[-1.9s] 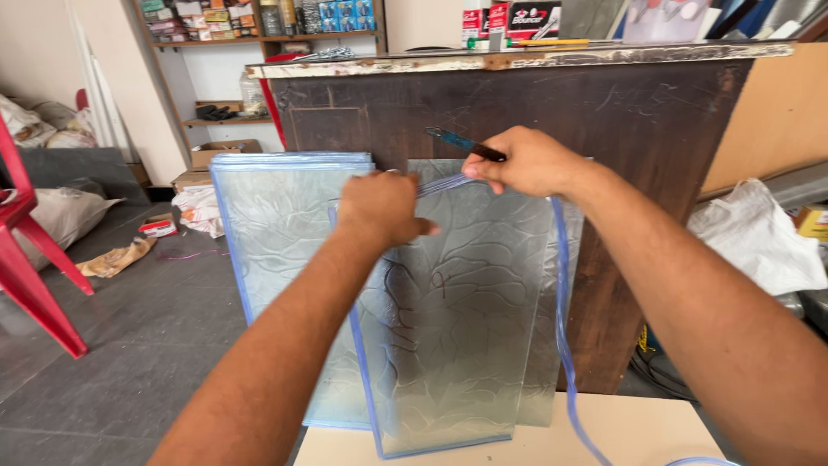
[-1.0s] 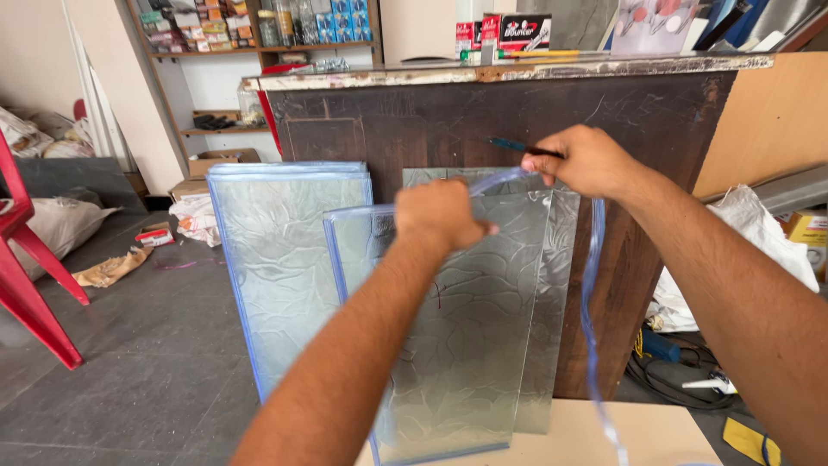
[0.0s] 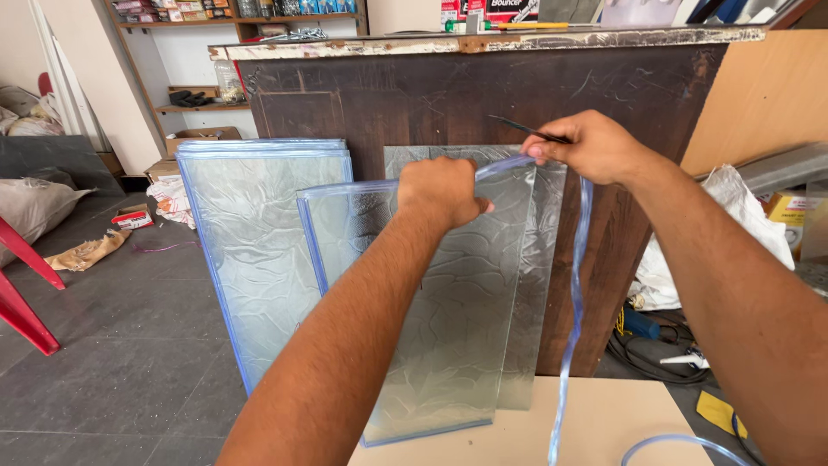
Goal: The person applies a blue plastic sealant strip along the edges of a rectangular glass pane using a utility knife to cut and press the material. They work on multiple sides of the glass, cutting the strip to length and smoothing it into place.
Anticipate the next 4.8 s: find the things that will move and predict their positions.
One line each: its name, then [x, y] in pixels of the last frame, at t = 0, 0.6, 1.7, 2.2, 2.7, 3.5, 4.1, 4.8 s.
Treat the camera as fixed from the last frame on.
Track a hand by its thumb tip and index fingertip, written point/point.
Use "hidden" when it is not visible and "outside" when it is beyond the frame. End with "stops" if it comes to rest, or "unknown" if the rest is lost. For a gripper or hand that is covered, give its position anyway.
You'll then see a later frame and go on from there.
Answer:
blue plastic sealant strip: [586, 207] [581, 204] [553, 220] [556, 239] [551, 231] [553, 301] [553, 260] [542, 253]
blue and black knife: [533, 132] [557, 137] [600, 156] [549, 167] [565, 160] [544, 174] [544, 167] [533, 171]
left hand: [492, 211]/[464, 185] [527, 202]/[496, 160] [538, 200]/[518, 171] [522, 171]/[516, 169] [518, 174]/[515, 167] [525, 180]/[521, 169] [529, 180]/[525, 167] [518, 183]/[510, 171]
right hand: [533, 154]/[524, 150] [541, 157]/[529, 152] [581, 150]/[568, 140] [538, 178]/[540, 164] [577, 183]/[584, 177] [552, 193]/[555, 183] [551, 181]/[555, 175] [541, 184]/[547, 177]

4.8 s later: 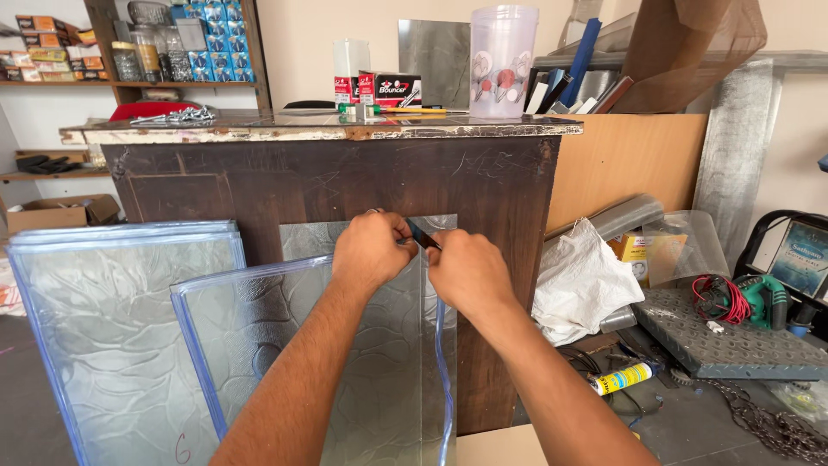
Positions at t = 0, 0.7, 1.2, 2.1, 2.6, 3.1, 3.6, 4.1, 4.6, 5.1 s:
blue plastic sealant strip: [440, 313] [445, 297] [443, 299] [449, 282] [438, 308] [438, 308] [439, 288] [444, 294] [445, 327] [435, 289]
blue and black knife: [423, 238] [427, 236] [426, 233] [451, 220] [432, 247] [418, 233] [436, 229] [424, 214] [428, 244] [429, 239]
right hand: [431, 251]/[436, 242] [436, 247]/[438, 239] [433, 243]/[440, 234] [459, 244]/[454, 231] [441, 262]/[443, 250] [428, 247]/[431, 250] [447, 247]/[446, 240] [433, 234]/[425, 231] [434, 254]/[439, 252] [438, 247]/[441, 254]

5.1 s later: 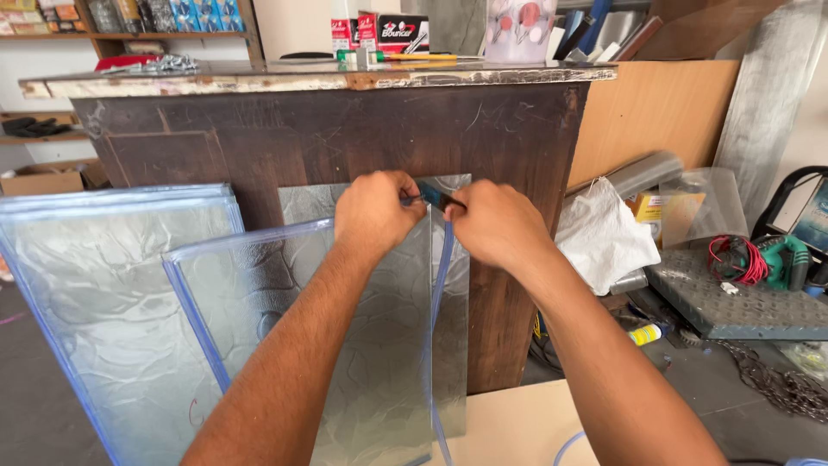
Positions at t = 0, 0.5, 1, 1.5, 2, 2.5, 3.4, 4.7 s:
patterned glass pane: [326, 356] [327, 354] [328, 356] [328, 352] [332, 347] [328, 346] [330, 343] [323, 376]
blue plastic sealant strip: [446, 252] [446, 253] [447, 257] [455, 253] [473, 237] [442, 254] [433, 276] [409, 419]
blue and black knife: [440, 198] [439, 193] [436, 193] [439, 189] [458, 180] [452, 236] [448, 226] [340, 310]
left hand: [419, 206]/[411, 195] [420, 205]/[412, 194] [419, 206]/[414, 194] [420, 221]/[409, 207] [425, 237]/[421, 184] [421, 229]/[411, 190] [425, 235]/[412, 191] [217, 373]/[191, 385]
right hand: [450, 208]/[453, 214] [446, 206]/[449, 206] [450, 203]/[451, 205] [441, 205]/[437, 216] [459, 200]/[455, 193] [450, 237]/[443, 228] [438, 247]/[429, 243] [320, 313]/[315, 302]

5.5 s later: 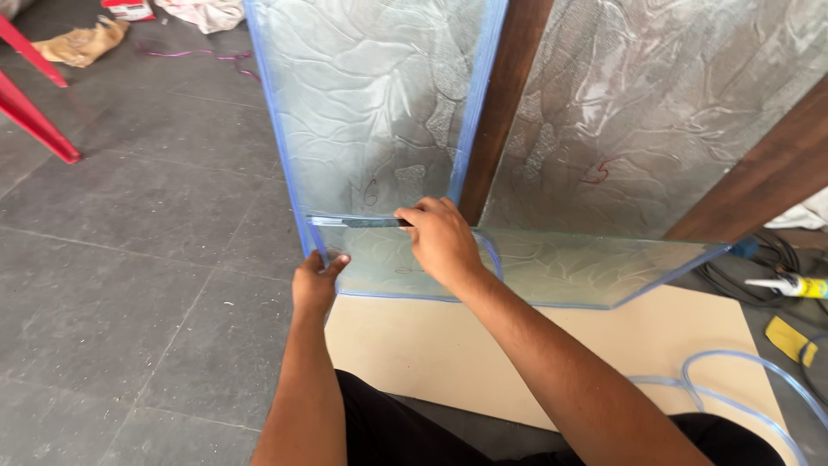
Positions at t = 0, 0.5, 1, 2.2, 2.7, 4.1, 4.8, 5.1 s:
patterned glass pane: [498, 265] [512, 275] [519, 274] [515, 273] [515, 268] [477, 274] [485, 269] [471, 265]
blue plastic sealant strip: [489, 246] [418, 229] [422, 247] [507, 203] [516, 218] [535, 221] [559, 245] [597, 240]
blue and black knife: [386, 223] [444, 190] [464, 250] [524, 184] [529, 205] [569, 205] [592, 247] [671, 234]
left hand: [348, 258]/[326, 252] [387, 256]/[375, 209] [394, 249]/[386, 201] [461, 254]/[449, 200] [464, 244]/[458, 218] [472, 259]/[455, 230] [514, 256]/[518, 211] [521, 262]/[518, 212]
right hand: [407, 228]/[397, 217] [436, 196]/[423, 197] [454, 250]/[443, 249] [546, 200]/[542, 203] [552, 218]/[545, 212] [593, 219]/[587, 213] [597, 258]/[594, 266] [666, 249]/[653, 248]

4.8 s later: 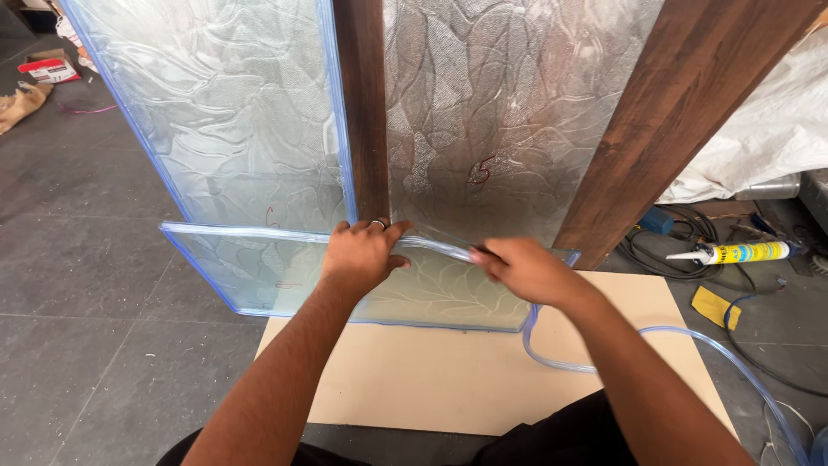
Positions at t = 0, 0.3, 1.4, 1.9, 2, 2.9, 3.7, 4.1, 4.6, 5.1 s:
blue plastic sealant strip: [446, 249] [478, 239] [503, 228] [517, 229] [513, 232] [475, 234] [514, 237] [536, 236] [554, 231] [553, 233]
blue and black knife: [474, 246] [537, 223] [523, 216] [527, 216] [521, 222] [518, 228] [519, 229] [577, 225] [572, 223] [563, 225]
left hand: [408, 265]/[406, 221] [416, 270]/[407, 222] [485, 264]/[449, 249] [508, 259]/[484, 229] [504, 256]/[483, 227] [280, 263]/[254, 206] [496, 261]/[486, 233] [506, 263]/[496, 212] [532, 263]/[524, 232] [529, 262]/[522, 235]
right hand: [476, 256]/[481, 264] [533, 238]/[528, 238] [539, 228]/[534, 216] [541, 230]/[532, 214] [541, 231]/[531, 216] [538, 236]/[534, 230] [540, 239]/[535, 231] [581, 237]/[573, 226] [584, 233]/[573, 218] [585, 237]/[573, 219]

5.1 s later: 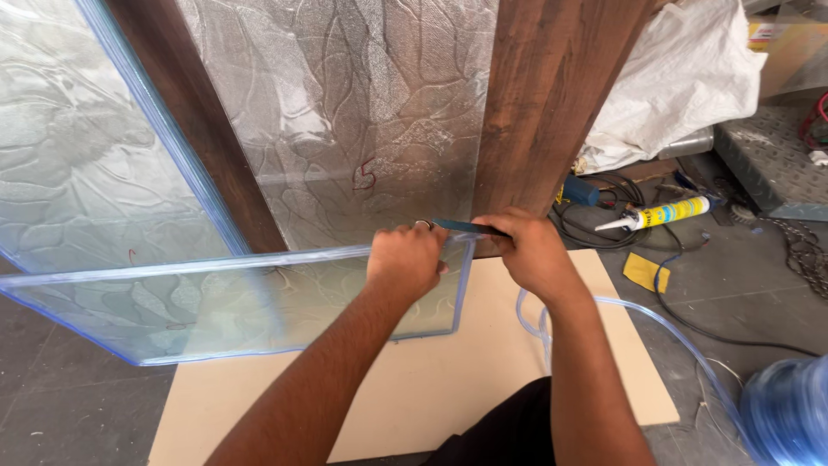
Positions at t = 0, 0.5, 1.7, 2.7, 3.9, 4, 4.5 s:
patterned glass pane: [265, 308] [269, 305] [274, 310] [270, 315] [258, 321] [252, 316] [251, 322]
blue plastic sealant strip: [463, 237] [469, 243] [489, 227] [503, 233] [504, 244] [501, 242] [498, 249]
blue and black knife: [471, 228] [478, 236] [511, 213] [475, 237] stops
left hand: [443, 272]/[433, 243] [444, 263]/[445, 233] [462, 237]/[454, 225] [467, 241]/[458, 231] stops
right hand: [496, 238]/[480, 220] [499, 240]/[476, 222] [508, 234]/[521, 225] [480, 270]/[486, 256] stops

